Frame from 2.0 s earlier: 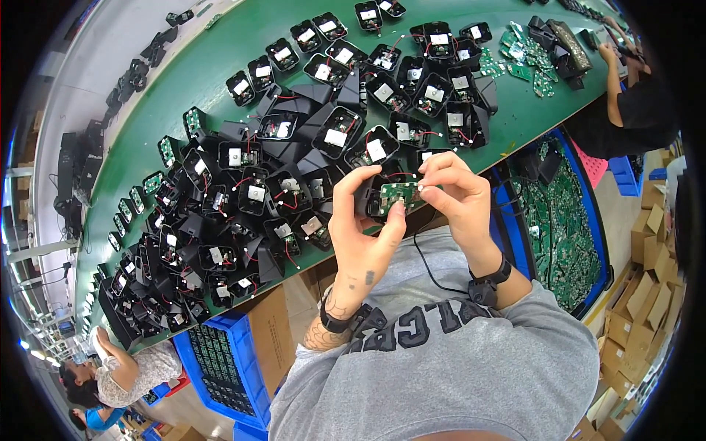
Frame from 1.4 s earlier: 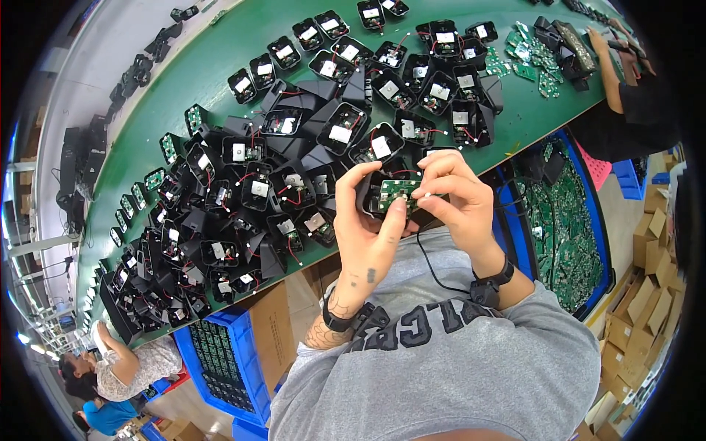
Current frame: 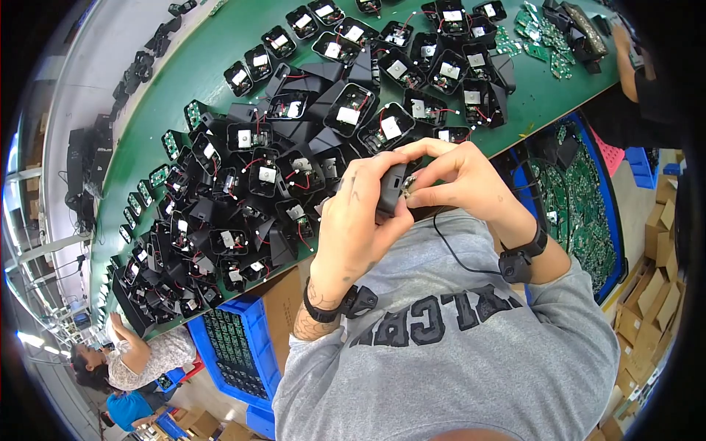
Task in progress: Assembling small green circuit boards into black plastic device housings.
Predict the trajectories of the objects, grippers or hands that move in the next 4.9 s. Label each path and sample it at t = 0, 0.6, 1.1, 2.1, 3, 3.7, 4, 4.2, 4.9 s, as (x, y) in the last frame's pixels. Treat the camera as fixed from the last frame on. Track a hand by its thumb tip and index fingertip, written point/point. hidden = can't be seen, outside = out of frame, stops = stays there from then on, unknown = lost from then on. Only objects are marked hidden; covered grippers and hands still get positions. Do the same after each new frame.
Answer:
black plastic housing: (390, 189) (402, 200) (401, 201) (384, 218) (381, 210) (389, 202) (387, 191) (393, 185) (386, 181)
green circuit board: (407, 186) hidden hidden (413, 217) (407, 216) (411, 207) (405, 196) (397, 188) (387, 186)
left hand: (400, 202)/(398, 158) (398, 218)/(407, 173) (401, 211)/(406, 172) (403, 234)/(386, 181) (400, 222)/(363, 175) (396, 207)/(389, 164) (401, 217)/(380, 148) (403, 208)/(373, 147) (397, 202)/(359, 139)
right hand: (419, 211)/(416, 199) (419, 213)/(418, 203) (420, 214)/(421, 203) (418, 238)/(428, 202) (440, 257)/(418, 220) (413, 241)/(406, 200) (413, 232)/(395, 200) (409, 222)/(393, 193) (388, 192)/(366, 149)

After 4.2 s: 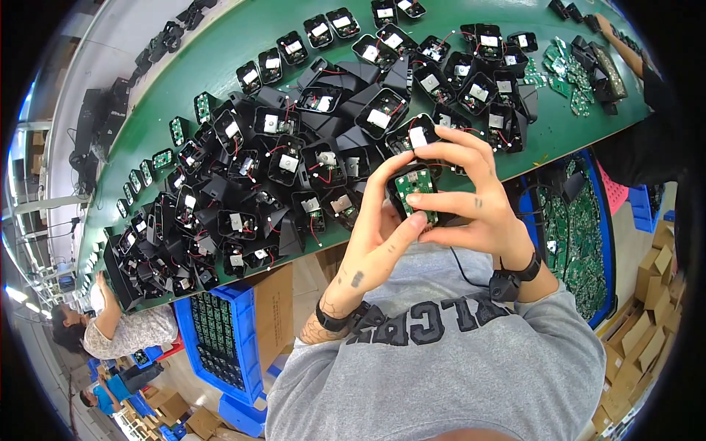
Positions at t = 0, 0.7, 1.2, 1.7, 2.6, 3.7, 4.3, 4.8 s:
black plastic housing: (413, 193) (411, 187) (388, 180) (457, 4) outside stops
green circuit board: (416, 196) (411, 192) (386, 183) (455, 4) outside stops
black plastic housing: (248, 77) (248, 77) (248, 77) (248, 77) (204, 70) (402, 180) (484, 184) (431, 167)
left hand: (423, 216)/(402, 153) (416, 210)/(389, 143) (391, 192)/(358, 142) (301, 248)/(297, 221) (251, 245)/(246, 211) (405, 209)/(387, 159) (499, 218)/(495, 178) (455, 196)/(410, 135)
right hand: (425, 231)/(417, 200) (411, 198)/(395, 154) (388, 189)/(371, 152) (451, 1)/outside (222, 79)/(165, 65) (569, 93)/(573, 85) (569, 110)/(575, 106) (550, 137)/(550, 126)

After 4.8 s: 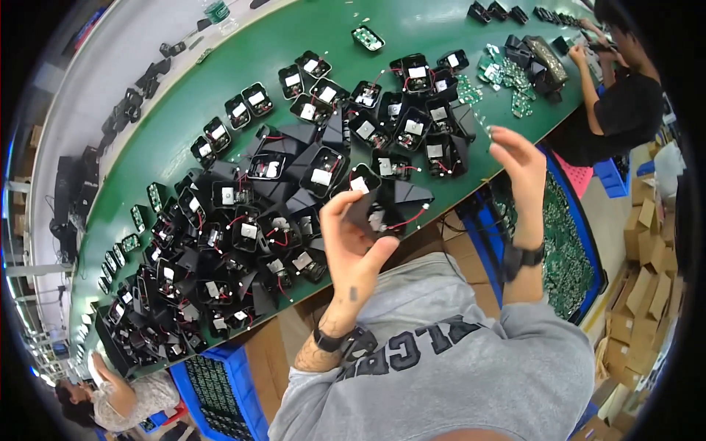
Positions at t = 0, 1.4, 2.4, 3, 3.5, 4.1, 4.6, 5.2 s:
black plastic housing: (374, 215) (362, 229) (358, 231) (365, 233) (358, 236) (367, 229) (372, 227) (375, 231)
green circuit board: (483, 123) (365, 229) (373, 230) (371, 238) (377, 232) (371, 231) (378, 227) (382, 230)
left hand: (401, 238)/(351, 188) (374, 233)/(352, 198) (368, 243)/(357, 199) (366, 245)/(358, 210) (371, 248)/(363, 207) (384, 244)/(352, 200) (390, 245)/(347, 200) (390, 247)/(355, 211)
right hand: (495, 149)/(494, 138) (381, 225)/(384, 215) (378, 243)/(379, 234) (380, 249)/(381, 240) (385, 248)/(387, 238) (383, 239)/(388, 235) (383, 233)/(386, 229) (385, 237)/(386, 229)

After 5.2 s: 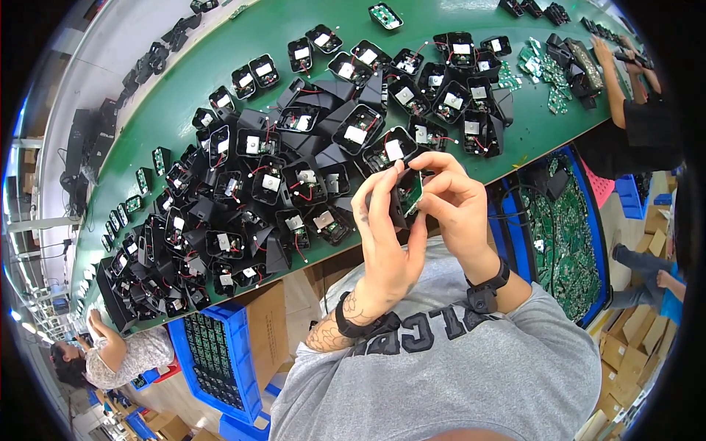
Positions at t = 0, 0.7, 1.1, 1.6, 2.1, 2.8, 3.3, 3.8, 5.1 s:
black plastic housing: (404, 196) (406, 200) (402, 207) (404, 209) (415, 211) (410, 207) (406, 206) (400, 197) (404, 193)
green circuit board: (414, 194) (415, 196) (416, 199) (414, 204) (422, 209) (420, 202) (414, 203) (410, 202) (427, 176)
left hand: (417, 215)/(389, 170) (424, 215)/(385, 167) (428, 220)/(387, 174) (429, 225)/(408, 194) (443, 229)/(421, 194) (433, 222)/(415, 189) (429, 231)/(405, 190) (406, 215)/(400, 201) (409, 192)/(405, 192)
right hand: (416, 202)/(418, 194) (417, 208)/(423, 198) (422, 210)/(426, 203) (420, 212)/(427, 208) (429, 214)/(431, 208) (429, 204)/(426, 203) (428, 201)/(427, 196) (420, 215)/(425, 207) (429, 194)/(432, 187)

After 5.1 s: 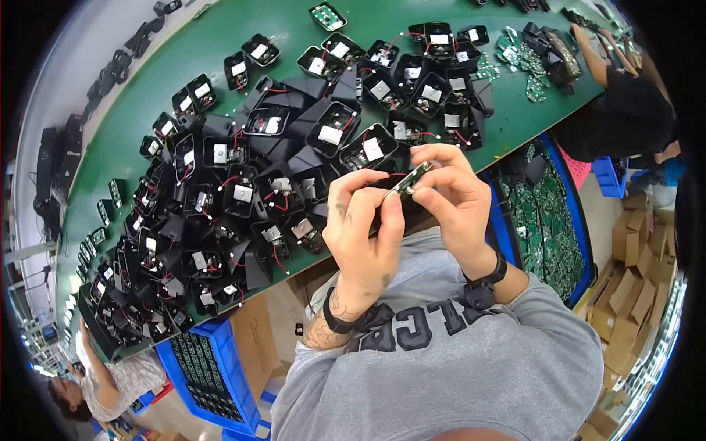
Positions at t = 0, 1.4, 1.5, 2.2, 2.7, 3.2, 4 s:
black plastic housing: (388, 198) (394, 202) (392, 201) (395, 242) (383, 223) (377, 206) (382, 195)
green circuit board: (411, 179) (416, 193) (413, 190) (410, 235) (403, 212) (402, 201) (383, 199)
left hand: (394, 196)/(389, 197) (401, 208)/(395, 208) (400, 208)/(394, 207) (386, 209)/(372, 191) (396, 237)/(382, 174) (382, 208)/(367, 162) (389, 218)/(369, 171)
right hand: (414, 198)/(417, 190) (415, 213)/(425, 204) (412, 210)/(421, 203) (425, 267)/(405, 232) (416, 263)/(405, 198) (396, 251)/(401, 181) (398, 229)/(383, 149)

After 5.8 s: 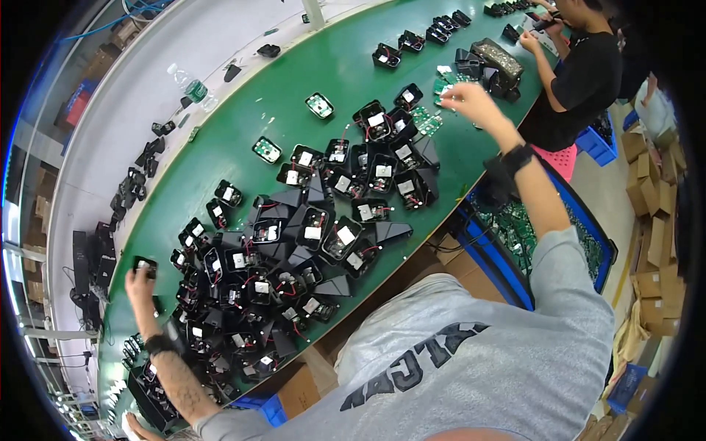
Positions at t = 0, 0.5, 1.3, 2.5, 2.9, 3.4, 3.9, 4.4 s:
black plastic housing: (145, 268) (303, 319) (328, 263) (347, 258) (334, 256) (349, 258) (357, 270) (363, 271)
green circuit board: (446, 101) (450, 130) (420, 156) (355, 253) (352, 255) (369, 267) (373, 261) (375, 260)
left hand: (151, 275)/(139, 266) (299, 317)/(289, 289) (337, 277)/(310, 243) (367, 265)/(331, 237) (358, 264)/(334, 242) (365, 271)/(359, 246) (376, 281)/(350, 245) (375, 285)/(352, 239)
right hand: (442, 105)/(444, 98) (446, 136)/(468, 134) (441, 180)/(423, 136) (370, 250)/(362, 232) (372, 269)/(367, 265) (373, 268)/(371, 271) (375, 279)/(372, 255) (395, 279)/(374, 252)

